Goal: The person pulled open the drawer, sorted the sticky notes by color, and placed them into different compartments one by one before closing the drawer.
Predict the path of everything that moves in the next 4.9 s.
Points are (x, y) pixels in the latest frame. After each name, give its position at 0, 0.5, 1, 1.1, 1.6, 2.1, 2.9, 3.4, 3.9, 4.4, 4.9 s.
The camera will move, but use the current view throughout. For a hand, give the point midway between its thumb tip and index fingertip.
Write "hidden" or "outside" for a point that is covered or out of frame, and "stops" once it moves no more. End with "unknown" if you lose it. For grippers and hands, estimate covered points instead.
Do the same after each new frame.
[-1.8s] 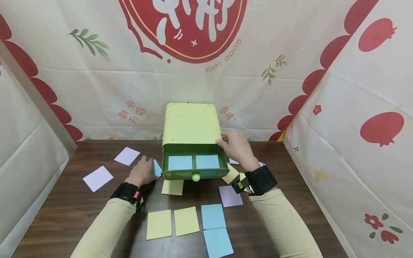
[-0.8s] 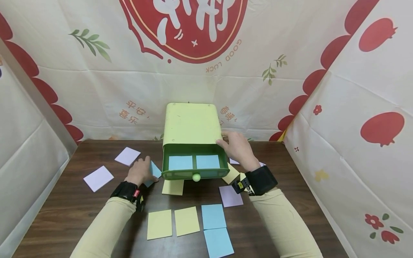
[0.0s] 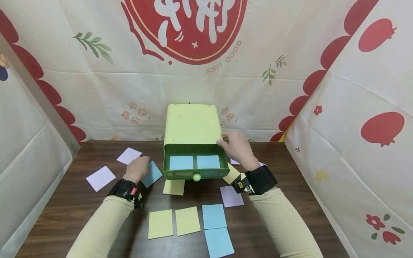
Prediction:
blue sticky note pad: (152, 174) (149, 168) (147, 163) (147, 161) (143, 154) (145, 146) (163, 143) (182, 156) (185, 161) stops
left hand: (154, 163) (152, 157) (151, 151) (151, 149) (147, 140) (148, 132) (167, 129) (189, 142) (194, 153) (195, 156) (195, 156)

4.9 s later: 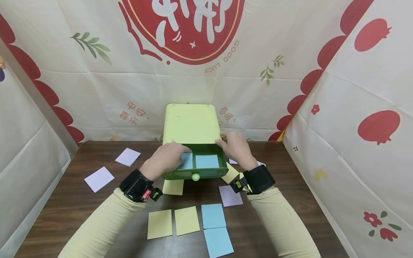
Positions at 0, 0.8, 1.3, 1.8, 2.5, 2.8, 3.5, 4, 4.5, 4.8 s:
left hand: (194, 156) (189, 142) (182, 133) stops
right hand: (222, 139) (222, 139) (223, 137) (223, 136) (233, 157) (227, 179) (213, 206) (214, 211) stops

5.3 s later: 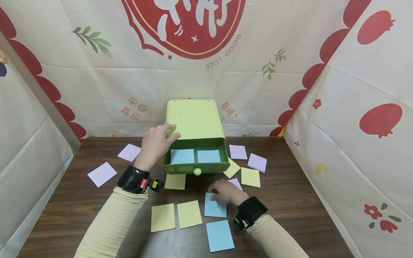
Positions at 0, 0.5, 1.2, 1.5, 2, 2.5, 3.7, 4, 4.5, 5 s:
blue sticky note pad: (216, 205) (216, 200) (224, 190) (230, 185) (240, 177) (247, 168) (231, 145) (222, 145) (210, 150) (206, 156)
right hand: (216, 197) (217, 190) (226, 181) (233, 176) (241, 168) (248, 158) (231, 135) (222, 135) (210, 141) (208, 150)

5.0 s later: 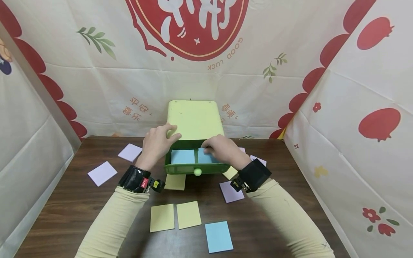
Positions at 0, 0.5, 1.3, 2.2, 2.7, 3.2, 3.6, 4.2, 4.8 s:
blue sticky note pad: (219, 237) (219, 237) (219, 237) (219, 237) (219, 237) (219, 237) (219, 237) (220, 237) (220, 225)
right hand: (209, 151) (209, 152) (211, 152) (226, 143) (239, 148) (238, 173) (227, 198) (220, 222) (222, 213)

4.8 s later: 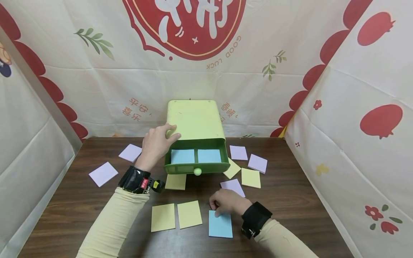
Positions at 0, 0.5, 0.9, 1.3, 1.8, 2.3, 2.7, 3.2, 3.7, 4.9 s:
blue sticky note pad: (220, 224) (218, 213) (218, 215) (218, 215) (216, 208) (218, 201) (224, 197) (233, 189) (242, 174) (239, 146)
right hand: (223, 213) (220, 204) (221, 209) (220, 209) (217, 198) (219, 191) (225, 188) (234, 180) (242, 165) (240, 138)

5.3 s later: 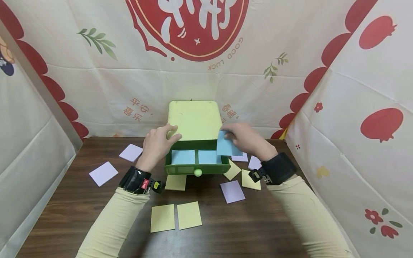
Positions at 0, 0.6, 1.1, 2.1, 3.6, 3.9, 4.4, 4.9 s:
blue sticky note pad: (229, 143) (213, 153) (207, 156) stops
right hand: (229, 134) (213, 147) (208, 150) (210, 150) (209, 185) (207, 183) (207, 180) (207, 179)

